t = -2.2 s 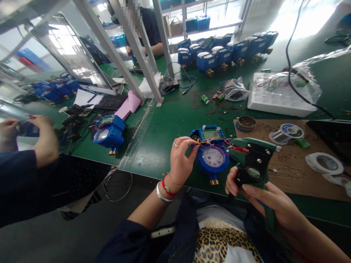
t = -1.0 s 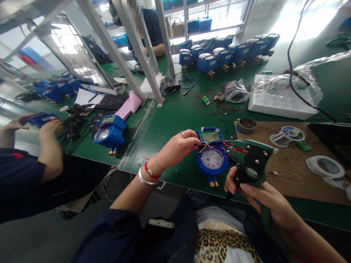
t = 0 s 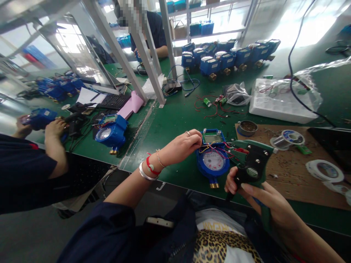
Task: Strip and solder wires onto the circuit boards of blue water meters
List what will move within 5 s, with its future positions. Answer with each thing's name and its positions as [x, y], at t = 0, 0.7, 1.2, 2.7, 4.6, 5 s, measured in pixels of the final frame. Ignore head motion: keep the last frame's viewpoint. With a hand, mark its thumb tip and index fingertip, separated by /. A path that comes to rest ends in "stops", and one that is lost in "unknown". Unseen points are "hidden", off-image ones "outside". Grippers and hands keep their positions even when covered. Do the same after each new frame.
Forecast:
green and black wire stripper: [254, 169] [225, 146] [213, 143] [273, 149] [256, 172] [256, 172]
left hand: [202, 145]/[202, 148] [205, 140]/[206, 142] [204, 140]/[205, 143] [202, 140]/[204, 142] [174, 155]/[178, 153] [183, 149]/[184, 143]
right hand: [242, 182]/[232, 177] [231, 157]/[223, 160] [224, 157]/[222, 162] [265, 161]/[262, 160] [219, 123]/[223, 122] [210, 117]/[209, 120]

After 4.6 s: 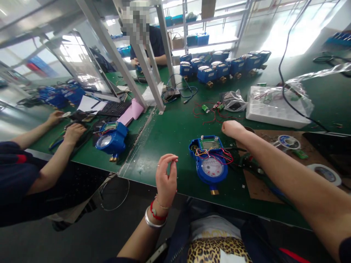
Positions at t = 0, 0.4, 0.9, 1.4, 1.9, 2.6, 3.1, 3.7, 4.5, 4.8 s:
left hand: [174, 162]/[178, 160] [184, 156]/[184, 150] [188, 150]/[187, 150] [180, 146]/[180, 148] [185, 145]/[186, 146] [183, 143]/[180, 141] [183, 144]/[180, 141] [184, 145]/[180, 141] [189, 148]/[185, 139] [187, 147]/[189, 147]
right hand: [218, 129]/[221, 128] [208, 125]/[208, 127] [187, 149]/[190, 147] [198, 151]/[194, 154] [194, 145]/[192, 148] stops

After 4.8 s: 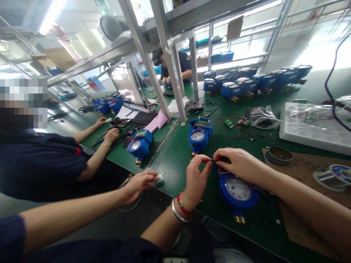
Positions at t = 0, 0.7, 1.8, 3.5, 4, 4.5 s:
blue water meter with exposed wires: [237, 187] [237, 187] [237, 187] [249, 167] [239, 169] [231, 170]
right hand: [216, 161]/[215, 163] [217, 161]/[215, 164] [220, 162]/[215, 160] [246, 188]/[266, 169] unknown

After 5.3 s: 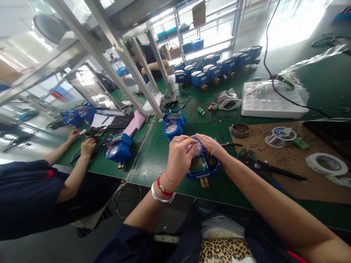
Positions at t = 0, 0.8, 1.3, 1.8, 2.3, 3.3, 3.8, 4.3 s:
round metal flux tin: [240, 130] [240, 130] [240, 130] [240, 130] [240, 130] [234, 129] [209, 144] [211, 144]
left hand: [196, 145]/[198, 143] [203, 151]/[206, 151] [200, 151]/[204, 151] [200, 151]/[204, 150] [198, 151]/[199, 151] [200, 150]/[200, 152] [202, 148]/[202, 150] [202, 149]/[203, 151]
right hand: [195, 134]/[189, 138] [217, 147]/[211, 147] [209, 157]/[206, 155] [209, 156]/[203, 155] [226, 149]/[225, 136] [228, 134]/[238, 114] [211, 153]/[202, 126] [213, 152]/[207, 124]

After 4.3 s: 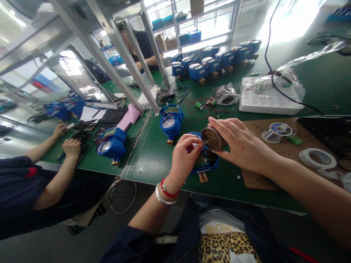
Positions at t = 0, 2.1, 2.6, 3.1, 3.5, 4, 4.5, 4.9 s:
round metal flux tin: [212, 139] [242, 126] stops
black soldering iron: hidden outside outside outside [313, 152] [280, 161] stops
right hand: [214, 147]/[210, 117] outside [345, 147]/[349, 151] outside [315, 153]/[316, 151] [263, 157]/[266, 156] [251, 157]/[255, 155] [248, 157]/[252, 154]

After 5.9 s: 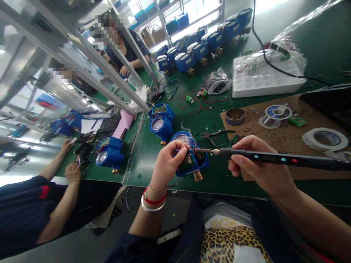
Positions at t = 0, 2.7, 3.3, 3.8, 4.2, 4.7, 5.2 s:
left hand: [187, 148]/[187, 152] [185, 150]/[185, 154] [187, 154]/[186, 156] [185, 153]/[186, 156] [182, 151]/[183, 154] [167, 150]/[169, 144] [168, 154]/[178, 155]
right hand: [230, 155]/[236, 152] [328, 103]/[322, 116] [201, 155]/[199, 152] [198, 154]/[196, 155] [192, 153]/[191, 155] [198, 147]/[191, 142] [200, 160]/[200, 150]

